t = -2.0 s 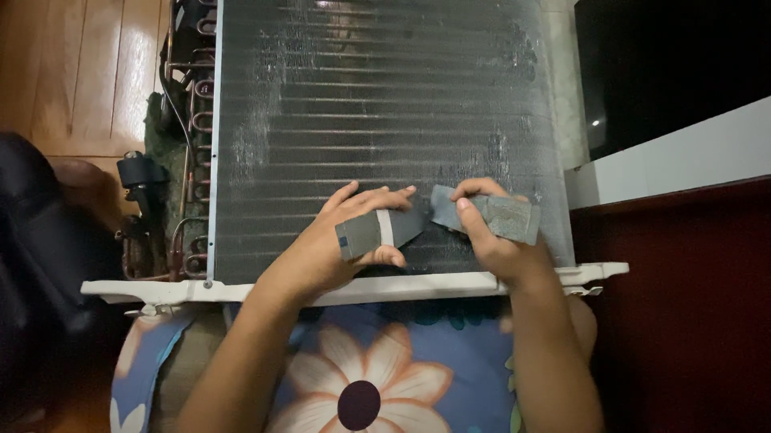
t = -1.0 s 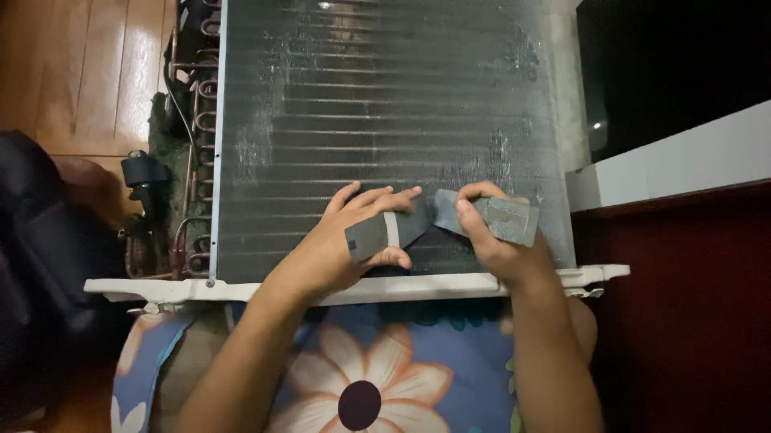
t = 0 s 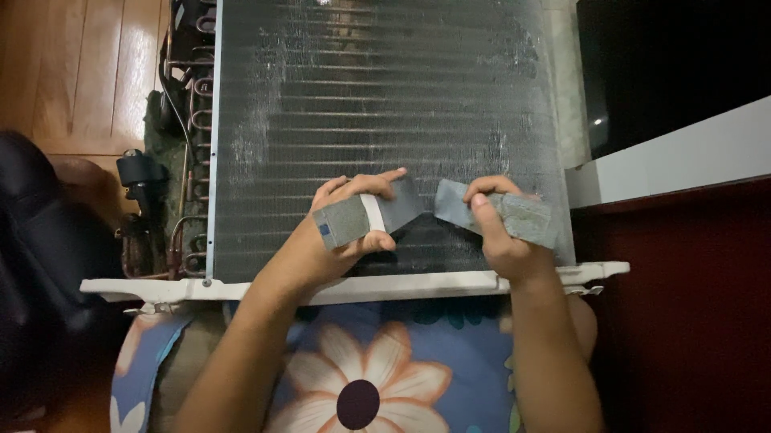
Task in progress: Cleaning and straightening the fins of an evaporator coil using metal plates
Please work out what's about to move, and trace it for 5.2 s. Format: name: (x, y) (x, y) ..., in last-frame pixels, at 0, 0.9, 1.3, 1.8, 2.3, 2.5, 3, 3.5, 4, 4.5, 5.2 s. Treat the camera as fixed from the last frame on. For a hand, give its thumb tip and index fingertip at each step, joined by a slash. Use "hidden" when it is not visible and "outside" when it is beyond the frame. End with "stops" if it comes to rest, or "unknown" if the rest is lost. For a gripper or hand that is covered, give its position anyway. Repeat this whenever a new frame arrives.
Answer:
dark metal plate with white band: (369, 213) (381, 229) (382, 229) (383, 230) (383, 231) (383, 231) (385, 231) (372, 218) (383, 236) stops
light gray galvanized metal plate: (494, 213) (478, 223) (478, 224) (477, 224) (478, 226) (478, 226) (477, 227) (490, 222) (476, 235) stops
left hand: (405, 253)/(393, 198) (413, 266)/(401, 220) (412, 267)/(400, 218) (413, 270)/(399, 223) (414, 270)/(398, 224) (415, 270)/(398, 225) (414, 269)/(403, 225) (408, 264)/(390, 214) (407, 284)/(402, 230) (403, 290)/(403, 231) (406, 288)/(401, 237)
right hand: (477, 199)/(466, 205) (446, 222)/(453, 223) (447, 227)/(453, 226) (445, 226)/(455, 226) (446, 226)/(458, 232) (447, 227)/(455, 231) (444, 225)/(451, 230) (466, 215)/(470, 224) (446, 236)/(453, 242) (447, 240)/(451, 244) (442, 246)/(449, 245)

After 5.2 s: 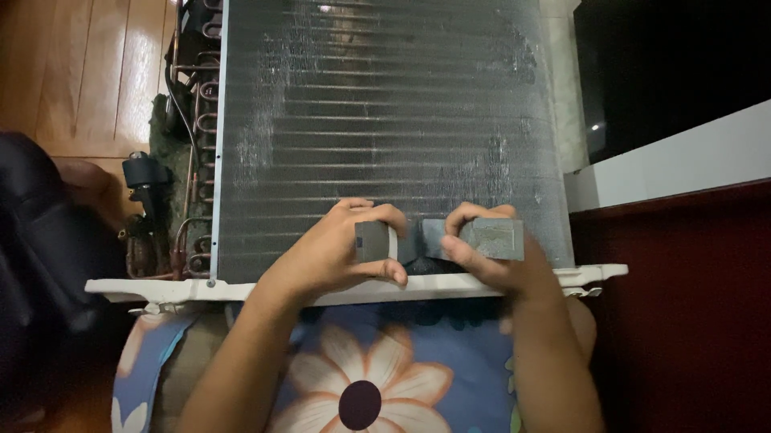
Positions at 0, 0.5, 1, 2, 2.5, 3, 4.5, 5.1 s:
light gray galvanized metal plate: (473, 239) (471, 234) (484, 236) (478, 237) (476, 237) (476, 238) (485, 222) (483, 223)
left hand: (407, 289)/(403, 239) (413, 284)/(401, 241) (409, 302)/(396, 248) (413, 289)/(398, 245) (413, 290)/(395, 246) (413, 289)/(397, 245) (417, 270)/(402, 229) (416, 271)/(401, 229)
right hand: (443, 248)/(450, 247) (448, 238)/(449, 248) (458, 231)/(459, 247) (452, 235)/(452, 246) (452, 238)/(453, 246) (454, 232)/(453, 245) (472, 208)/(461, 223) (470, 209)/(461, 225)

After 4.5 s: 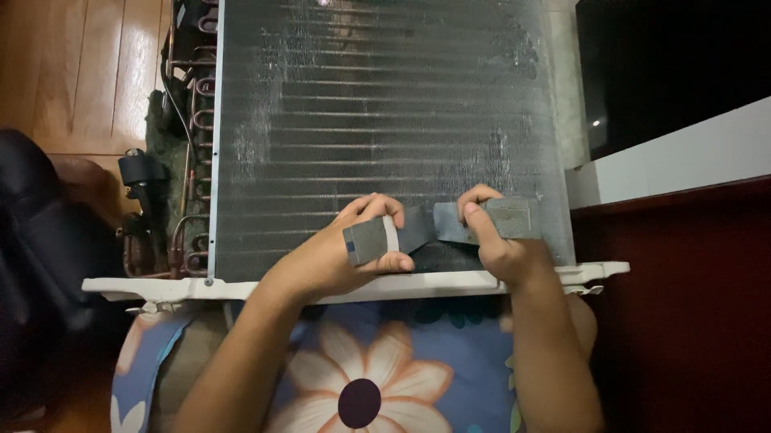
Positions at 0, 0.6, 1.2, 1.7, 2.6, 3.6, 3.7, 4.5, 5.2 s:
light gray galvanized metal plate: (485, 220) (484, 222) (508, 212) (479, 224) stops
left hand: (418, 268)/(402, 227) (416, 270)/(402, 227) (407, 253)/(387, 214) (400, 245)/(383, 226) (400, 241)/(388, 226) stops
right hand: (473, 206)/(461, 221) (471, 208)/(461, 224) (493, 195)/(482, 213) (456, 219)/(446, 218) (457, 211)/(443, 215) (475, 201)/(457, 214) (468, 204)/(452, 217) stops

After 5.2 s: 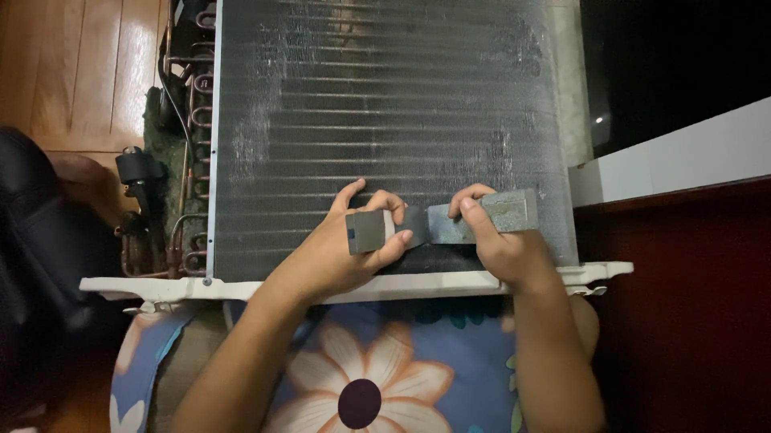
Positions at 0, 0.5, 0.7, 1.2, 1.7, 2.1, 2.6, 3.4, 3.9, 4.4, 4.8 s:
dark metal plate with white band: (384, 229) (387, 228) (388, 229) (376, 218) (382, 225) (377, 218) (376, 217) (367, 195) (376, 204) (381, 208) (384, 209)
light gray galvanized metal plate: (482, 218) (480, 216) (478, 216) (505, 209) (484, 213) (484, 211) (486, 203) (502, 185) (481, 198) (473, 197) (472, 198)
left hand: (406, 238)/(393, 226) (402, 235)/(391, 240) (402, 234)/(391, 240) (402, 231)/(390, 215) (402, 233)/(394, 220) (401, 227)/(391, 214) (399, 224)/(386, 211) (401, 204)/(386, 185) (409, 217)/(395, 201) (407, 220)/(401, 203) (410, 221)/(402, 206)
right hand: (470, 203)/(452, 218) (471, 202)/(454, 219) (468, 206)/(451, 222) (494, 193)/(477, 208) (474, 196)/(455, 210) (469, 203)/(453, 203) (479, 193)/(463, 194) (475, 188)/(461, 166) (448, 207)/(453, 196) stops

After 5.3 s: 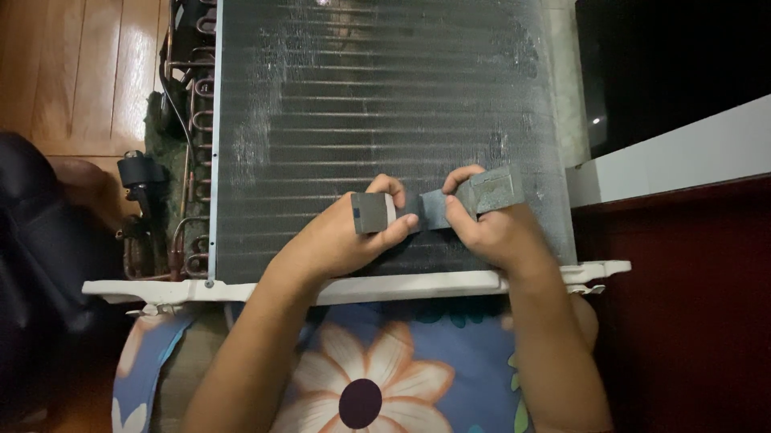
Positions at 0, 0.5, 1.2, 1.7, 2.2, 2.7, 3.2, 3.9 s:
left hand: (410, 224)/(399, 207) (406, 213)/(399, 203) (401, 208)/(389, 197) (407, 215)/(397, 203) (410, 218)/(399, 205) (405, 215)/(397, 201) (406, 211)/(393, 201) (410, 219)/(397, 206)
right hand: (453, 204)/(449, 196) (451, 207)/(441, 202) (458, 198)/(452, 191) (450, 209)/(444, 199) (450, 209)/(443, 198) (453, 206)/(442, 198) (460, 197)/(452, 191) (469, 184)/(453, 187)

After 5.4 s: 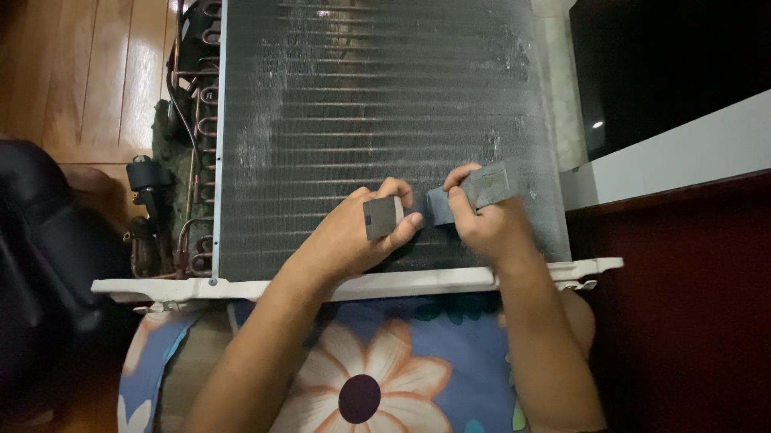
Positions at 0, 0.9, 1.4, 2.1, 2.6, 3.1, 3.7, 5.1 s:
dark metal plate with white band: (390, 215) (392, 214) (380, 209) (379, 212) (384, 214) (384, 214) (386, 211) (376, 205)
light gray galvanized metal plate: (470, 196) (468, 197) (489, 187) (472, 194) (464, 197) (463, 198) (459, 197) (472, 191)
left hand: (415, 223)/(402, 206) (419, 223)/(408, 209) (407, 213)/(393, 196) (408, 216)/(391, 202) (410, 221)/(397, 208) (411, 220)/(396, 206) (413, 219)/(399, 206) (403, 202)/(391, 192)
right hand: (453, 193)/(446, 193) (454, 194)/(444, 194) (475, 182)/(464, 183) (451, 200)/(448, 193) (450, 205)/(441, 195) (448, 208)/(440, 197) (448, 204)/(432, 191) (458, 191)/(459, 174)

